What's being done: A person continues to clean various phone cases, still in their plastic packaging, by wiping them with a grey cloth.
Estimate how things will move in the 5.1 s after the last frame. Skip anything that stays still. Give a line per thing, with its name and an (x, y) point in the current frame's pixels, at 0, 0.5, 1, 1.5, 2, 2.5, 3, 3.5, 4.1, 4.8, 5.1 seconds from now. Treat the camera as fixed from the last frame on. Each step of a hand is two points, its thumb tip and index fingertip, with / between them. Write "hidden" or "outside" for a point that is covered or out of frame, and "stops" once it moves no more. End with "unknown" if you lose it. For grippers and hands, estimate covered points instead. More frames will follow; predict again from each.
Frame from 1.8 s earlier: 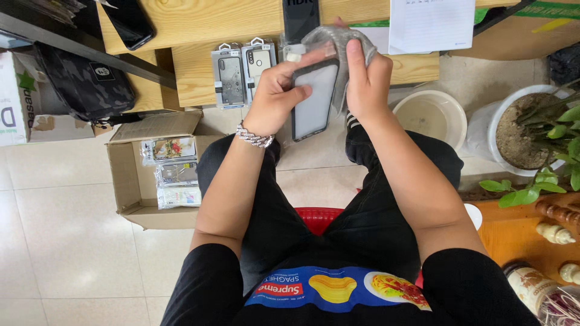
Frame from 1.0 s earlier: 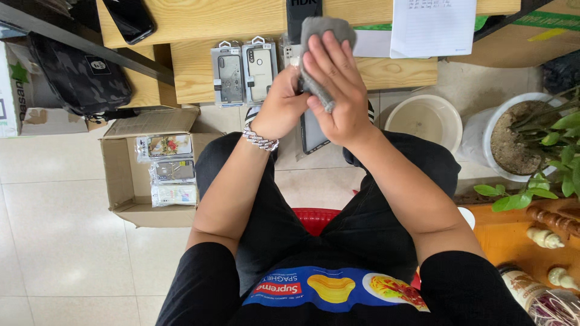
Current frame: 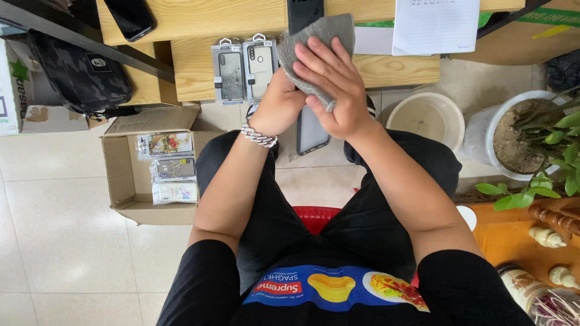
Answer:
grey cloth: (317, 50) (326, 48) (341, 59) (312, 60) (346, 52) (316, 56) (322, 56) (345, 62) (345, 56) (302, 101) (341, 68)
black phone case in plastic bag: (313, 118) (315, 120) (306, 105) (305, 120) (320, 111) (313, 117) (313, 118) (307, 101) (315, 110) (281, 81) (306, 102)
left hand: (314, 91)/(330, 65) (315, 98)/(326, 92) (305, 88)/(304, 30) (328, 80)/(307, 31) (321, 99)/(320, 38) (313, 84)/(323, 74) (313, 96)/(307, 99) (305, 85)/(305, 35) (314, 87)/(320, 47) (269, 41)/(270, 64) (305, 58)/(309, 64)
right hand: (310, 99)/(295, 68) (314, 100)/(295, 75) (349, 66)/(339, 40) (311, 103)/(299, 64) (353, 51)/(338, 47) (307, 99)/(291, 69) (316, 97)/(298, 78) (357, 62)/(346, 34) (349, 63)/(337, 35) (310, 126)/(291, 94) (346, 76)/(335, 44)

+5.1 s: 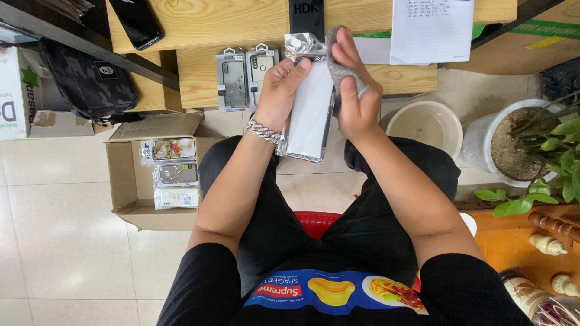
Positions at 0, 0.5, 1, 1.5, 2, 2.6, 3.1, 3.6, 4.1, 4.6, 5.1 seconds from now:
grey cloth: (343, 74) (335, 79) (337, 75) (303, 84) (334, 76) (287, 109) (329, 91) (311, 108) (287, 111) (356, 68) (330, 67)
black phone case in plastic bag: (309, 107) (298, 79) (297, 82) (292, 60) (309, 105) (275, 69) (310, 109) (276, 71) (268, 68) (310, 74) (289, 58)
left hand: (309, 66)/(312, 71) (275, 47)/(281, 47) (276, 53)/(290, 23) (255, 51)/(296, 23) (316, 66)/(338, 59) (266, 47)/(274, 30) (305, 64)/(307, 37) (256, 35)/(252, 32) (257, 40)/(259, 30) (300, 65)/(270, 32) (283, 48)/(276, 28)
right hand: (347, 82)/(337, 52) (346, 63)/(345, 91) (346, 65)/(335, 54) (284, 127)/(282, 88) (339, 77)/(330, 44) (292, 133)/(277, 104) (333, 100)/(316, 68) (331, 99)/(304, 77) (296, 128)/(278, 103) (384, 58)/(354, 36) (328, 83)/(322, 52)

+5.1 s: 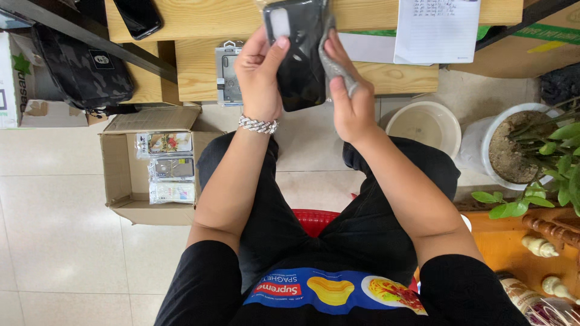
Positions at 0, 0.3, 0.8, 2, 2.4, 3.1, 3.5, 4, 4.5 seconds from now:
grey cloth: (335, 65) (308, 81) (309, 106) (372, 66) (382, 53) (389, 47) (383, 48) (375, 52) (397, 43)
black phone case in plastic bag: (297, 54) (250, 42) (266, 41) (323, 13) stops
white A52 phone case in plastic bag: (306, 66) (306, 66) (306, 66) (306, 66) (306, 66) (306, 66) (315, 59) (352, 93) (387, 73)
left hand: (287, 44)/(281, 23) (226, 25)/(221, 7) (241, 27)/(244, 20) (325, 43)/outside (317, 46)/outside (303, 92)/(306, 109) (299, 92)/(299, 104) (346, 124)/(337, 120) (313, 138)/(302, 101)
right hand: (333, 81)/(328, 48) (310, 94)/(303, 68) (321, 78)/(321, 94) (392, 35)/(398, 67) (422, 22)/(404, 17) (433, 13)/(418, 10) (423, 9)/(410, 11) (425, 18)/(409, 15) (418, 30)/(408, 24)

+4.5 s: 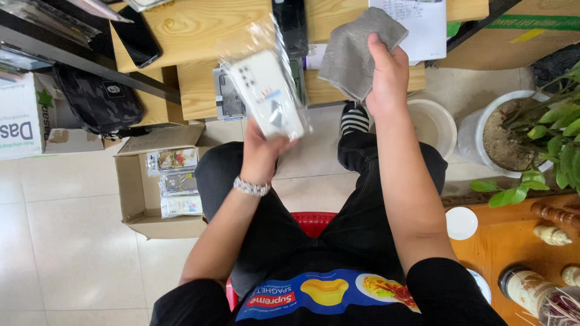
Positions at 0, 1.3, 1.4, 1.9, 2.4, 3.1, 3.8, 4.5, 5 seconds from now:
grey cloth: (358, 53) (322, 96) (321, 97) (312, 92) (312, 88) (309, 84) (337, 82) (324, 62) (287, 100)
white A52 phone case in plastic bag: (269, 92) (274, 56) (267, 56) (245, 50) (244, 51) (240, 52) (255, 53) (305, 106) (254, 62)
left hand: (289, 144)/(277, 110) (291, 89)/(291, 76) (290, 82)/(290, 69) (275, 75)/(274, 73) (274, 77)/(269, 65) (269, 79)/(263, 61) (269, 81)/(271, 66) (315, 133)/(325, 92) (239, 70)/(267, 50)
right hand: (374, 40)/(367, 35) (317, 84)/(322, 80) (320, 85)/(324, 81) (330, 83)/(324, 81) (320, 89)/(318, 82) (317, 97)/(320, 89) (345, 69)/(360, 88) (305, 100)/(301, 59) (270, 141)/(256, 117)

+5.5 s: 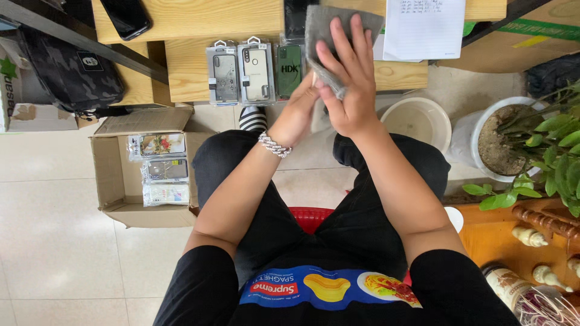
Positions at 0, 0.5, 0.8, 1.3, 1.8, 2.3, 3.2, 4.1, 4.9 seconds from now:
grey cloth: (337, 45) (313, 68) (292, 87) (306, 108) (351, 66) (324, 85) (357, 59) (339, 82) (338, 80)
white A52 phone case in plastic bag: (319, 100) (312, 50) (280, 50) (261, 52) (320, 71) (281, 59) (321, 83) (274, 41) (276, 57)
left hand: (322, 85)/(330, 60) (273, 67)/(309, 54) (256, 55)/(287, 45) (238, 42)/(250, 19) (325, 86)/(323, 51) (275, 58)/(268, 27) (324, 85)/(325, 58) (282, 58)/(273, 34) (310, 74)/(301, 64)
right hand: (323, 83)/(318, 50) (296, 113)/(285, 82) (283, 129)/(267, 106) (312, 105)/(292, 92) (358, 74)/(344, 52) (321, 87)/(314, 66) (356, 65)/(348, 47) (349, 69)/(344, 62) (332, 88)/(332, 63)

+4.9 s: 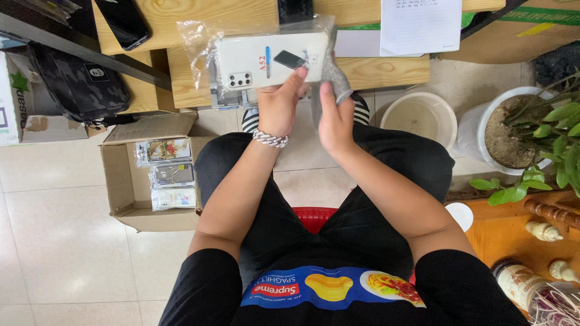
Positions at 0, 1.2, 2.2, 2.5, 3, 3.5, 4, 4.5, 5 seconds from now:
grey cloth: (332, 80) (307, 85) (350, 72) (352, 73) (349, 77) (345, 69) (339, 79) (357, 55) (324, 60)
white A52 phone case in plastic bag: (270, 60) (244, 48) (275, 60) (279, 53) (279, 51) (267, 47) (312, 56) (304, 66) (314, 46)
left hand: (305, 74)/(295, 65) (272, 61)/(274, 50) (301, 83)/(292, 68) (301, 85)/(295, 62) (304, 80)/(299, 64) (286, 75)/(282, 57) (317, 88)/(320, 69) (308, 77)/(309, 55) (289, 74)/(316, 57)
right hand: (326, 87)/(326, 63) (307, 114)/(304, 83) (371, 58)/(351, 54) (336, 69)/(343, 63) (330, 74)/(339, 62) (349, 69)/(343, 57) (342, 59)/(332, 54) (354, 91)/(350, 50) (299, 109)/(295, 66)

